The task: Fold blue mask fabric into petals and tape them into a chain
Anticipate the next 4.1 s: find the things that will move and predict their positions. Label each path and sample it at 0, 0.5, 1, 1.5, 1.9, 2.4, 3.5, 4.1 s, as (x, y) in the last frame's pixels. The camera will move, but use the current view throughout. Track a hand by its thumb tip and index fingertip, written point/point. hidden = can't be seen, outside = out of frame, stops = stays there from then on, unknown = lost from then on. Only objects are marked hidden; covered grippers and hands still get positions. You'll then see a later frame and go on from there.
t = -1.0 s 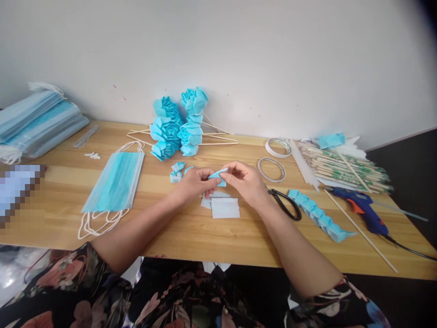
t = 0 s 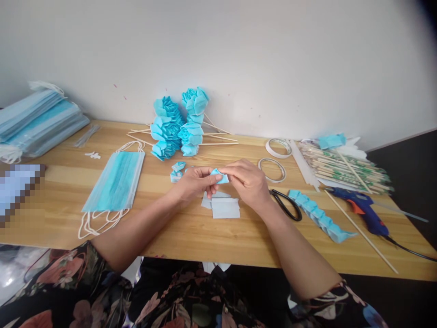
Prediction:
left hand: (225, 177)/(218, 183) (224, 175)/(215, 181) (227, 183)/(216, 187) (226, 178)/(218, 184) (225, 176)/(217, 182) (223, 175)/(215, 181) (223, 174)/(215, 181) (218, 164)/(213, 176)
right hand: (229, 171)/(216, 173) (230, 166)/(222, 159) (222, 175)/(222, 176) (229, 171)/(216, 174) (230, 172)/(215, 174) (228, 166)/(223, 176) (223, 174)/(226, 180) (224, 174)/(228, 178)

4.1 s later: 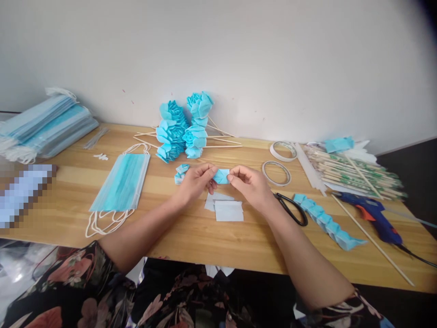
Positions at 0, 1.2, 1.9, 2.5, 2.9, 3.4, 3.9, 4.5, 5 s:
left hand: (222, 167)/(217, 179) (227, 179)/(219, 181) (227, 178)/(219, 181) (224, 176)/(217, 181) (224, 177)/(216, 181) (226, 178)/(217, 183) (227, 180)/(221, 185) stops
right hand: (228, 176)/(232, 181) (226, 178)/(229, 183) (225, 179)/(229, 183) (282, 148)/(276, 146) (275, 190)/(270, 184) (277, 186)/(272, 186) (236, 177)/(228, 178) (233, 180)/(225, 180) (232, 181)/(222, 180)

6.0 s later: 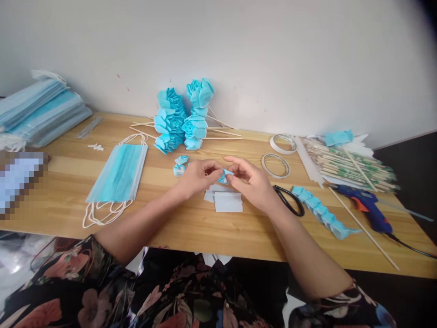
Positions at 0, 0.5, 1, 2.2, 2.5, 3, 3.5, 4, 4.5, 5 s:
small folded blue fabric petal: (225, 176) (225, 165) (227, 166) (227, 166) (225, 165) (225, 166) (227, 167) (227, 166) (228, 163) (223, 166)
left hand: (222, 171)/(219, 178) (227, 172)/(219, 176) (226, 171)/(217, 178) (224, 168)/(218, 173) (228, 172)/(221, 176) (228, 174)/(219, 179) (227, 169)/(218, 177) (221, 161)/(215, 173) (241, 216)/(224, 220) (225, 169)/(221, 171)
right hand: (228, 176)/(223, 159) (232, 169)/(230, 152) (230, 170)/(228, 154) (237, 164)/(230, 154) (229, 171)/(227, 155) (234, 167)/(228, 156) (233, 168)/(229, 155) (234, 167)/(230, 156) (233, 165)/(233, 157) (230, 168)/(228, 156)

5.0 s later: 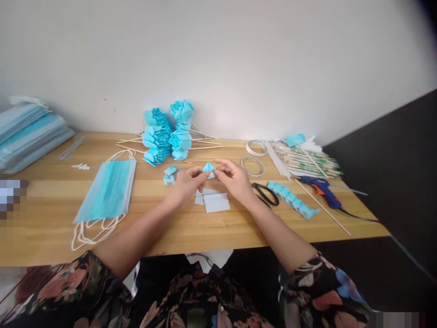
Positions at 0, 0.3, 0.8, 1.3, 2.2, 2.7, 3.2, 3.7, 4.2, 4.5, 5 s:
left hand: (212, 172)/(209, 175) (210, 171)/(205, 177) (211, 170)/(206, 179) (211, 169)/(207, 180) (213, 172)/(209, 184) stops
right hand: (216, 171)/(213, 162) (255, 157)/(249, 154) (246, 175)/(241, 176) (243, 174)/(241, 176) (223, 173)/(217, 174) (223, 173)/(217, 176) (222, 174)/(217, 176) (221, 174)/(216, 176) (219, 176)/(212, 176) (224, 173)/(215, 167) (216, 178)/(213, 163)

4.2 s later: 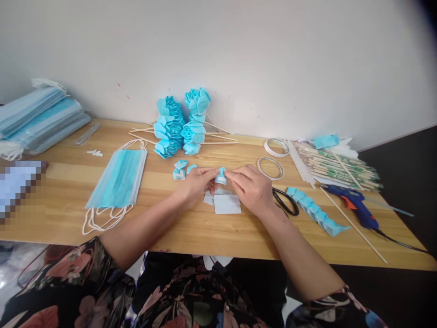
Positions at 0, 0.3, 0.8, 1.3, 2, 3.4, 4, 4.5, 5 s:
small folded blue fabric petal: (221, 176) (224, 174) (227, 176) (230, 177) (231, 168) hidden (201, 167) stops
white and blue mask fabric rectangle: (227, 204) (227, 204) (227, 204) (227, 204) (227, 204) (227, 202) (241, 166) (226, 174) (221, 177)
left hand: (223, 170)/(220, 181) (223, 169)/(220, 181) (226, 173)/(221, 185) (227, 180)/(220, 187) (213, 158)/(210, 167) (206, 182)/(210, 178) (236, 165)/(245, 173) (233, 182)/(226, 183) (228, 183)/(221, 183)
right hand: (232, 177)/(224, 175) (238, 173)/(228, 165) (228, 178)/(226, 161) (232, 173)/(228, 160) (232, 173)/(230, 159) (236, 199)/(235, 200) (248, 175)/(248, 177) (245, 182)/(245, 160) (237, 171)/(227, 171)

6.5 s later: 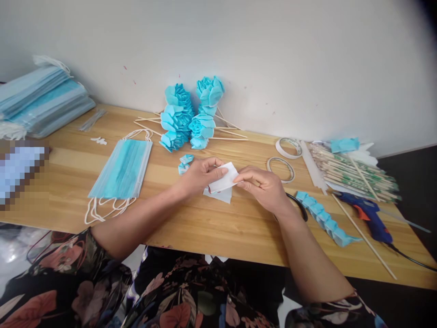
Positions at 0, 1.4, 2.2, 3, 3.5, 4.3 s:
white and blue mask fabric rectangle: (223, 178) (226, 175) (227, 171) (229, 170) (227, 169) (227, 166)
left hand: (230, 171)/(225, 173) (233, 184)/(233, 167) (224, 176)/(228, 155) (229, 171)/(221, 183) (228, 168)/(220, 182) (231, 167)/(224, 179)
right hand: (236, 181)/(233, 184) (234, 182)/(232, 164) (235, 177)/(234, 159) (231, 180)/(231, 173) (240, 172)/(238, 160) (236, 176)/(229, 178)

